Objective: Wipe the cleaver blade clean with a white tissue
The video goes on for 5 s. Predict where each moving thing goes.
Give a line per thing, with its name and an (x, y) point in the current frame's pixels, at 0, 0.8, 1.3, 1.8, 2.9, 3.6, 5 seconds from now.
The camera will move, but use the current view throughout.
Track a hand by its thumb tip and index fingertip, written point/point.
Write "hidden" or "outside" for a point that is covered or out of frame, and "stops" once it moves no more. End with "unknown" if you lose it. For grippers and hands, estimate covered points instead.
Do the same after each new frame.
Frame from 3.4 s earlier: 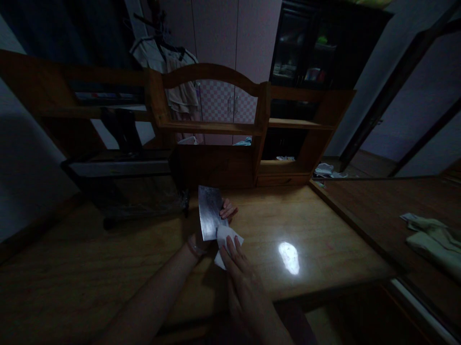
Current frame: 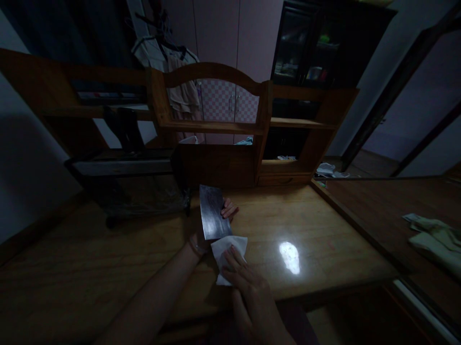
white tissue: (228, 257) (235, 281) (237, 281) (261, 249) (230, 257) (237, 279) (236, 265)
right hand: (240, 293)/(220, 272) (252, 317)/(232, 300) (258, 311)/(238, 298) (279, 275)/(264, 250) (244, 293)/(223, 262) (258, 309)/(237, 289) (256, 298)/(236, 271)

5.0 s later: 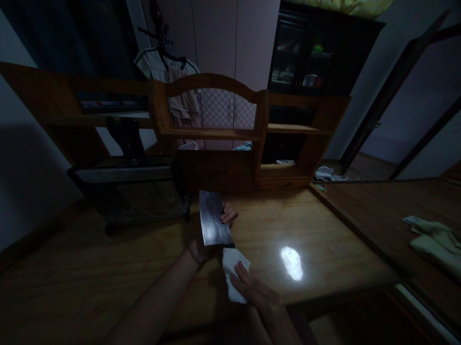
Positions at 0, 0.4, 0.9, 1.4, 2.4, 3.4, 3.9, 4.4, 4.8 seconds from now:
white tissue: (236, 271) (237, 280) (248, 262) (234, 248) (241, 279) hidden hidden (265, 237) (244, 243)
right hand: (256, 306)/(236, 278) (257, 309)/(237, 286) (269, 291)/(254, 268) (243, 275)/(232, 248) (260, 313)/(236, 283) unknown

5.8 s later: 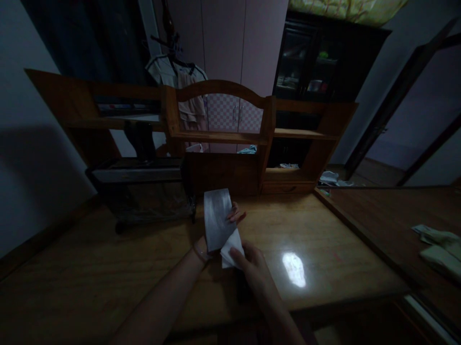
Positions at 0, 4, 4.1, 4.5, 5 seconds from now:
steel cleaver with black handle: (220, 227) (241, 221) stops
white tissue: (232, 250) (262, 251) (251, 247) (250, 247) (261, 271)
right hand: (234, 249)/(232, 242) (274, 256)/(267, 248) (266, 252)/(258, 241) (266, 262)/(254, 242) (284, 294)/(267, 269)

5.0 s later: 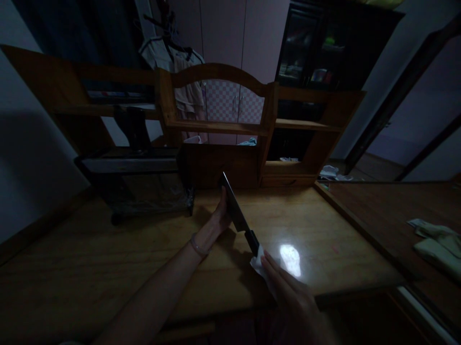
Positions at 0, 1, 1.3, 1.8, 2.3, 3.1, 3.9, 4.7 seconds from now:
white tissue: (259, 263) (244, 241) (248, 248) (257, 266) (271, 257) (250, 251) (263, 264) (243, 236)
right hand: (282, 285)/(265, 261) (266, 258)/(245, 239) (270, 267)/(250, 247) (279, 285)/(261, 266) (290, 277)/(277, 255) (264, 269)/(250, 255) (278, 292)/(261, 274) (257, 249)/(242, 236)

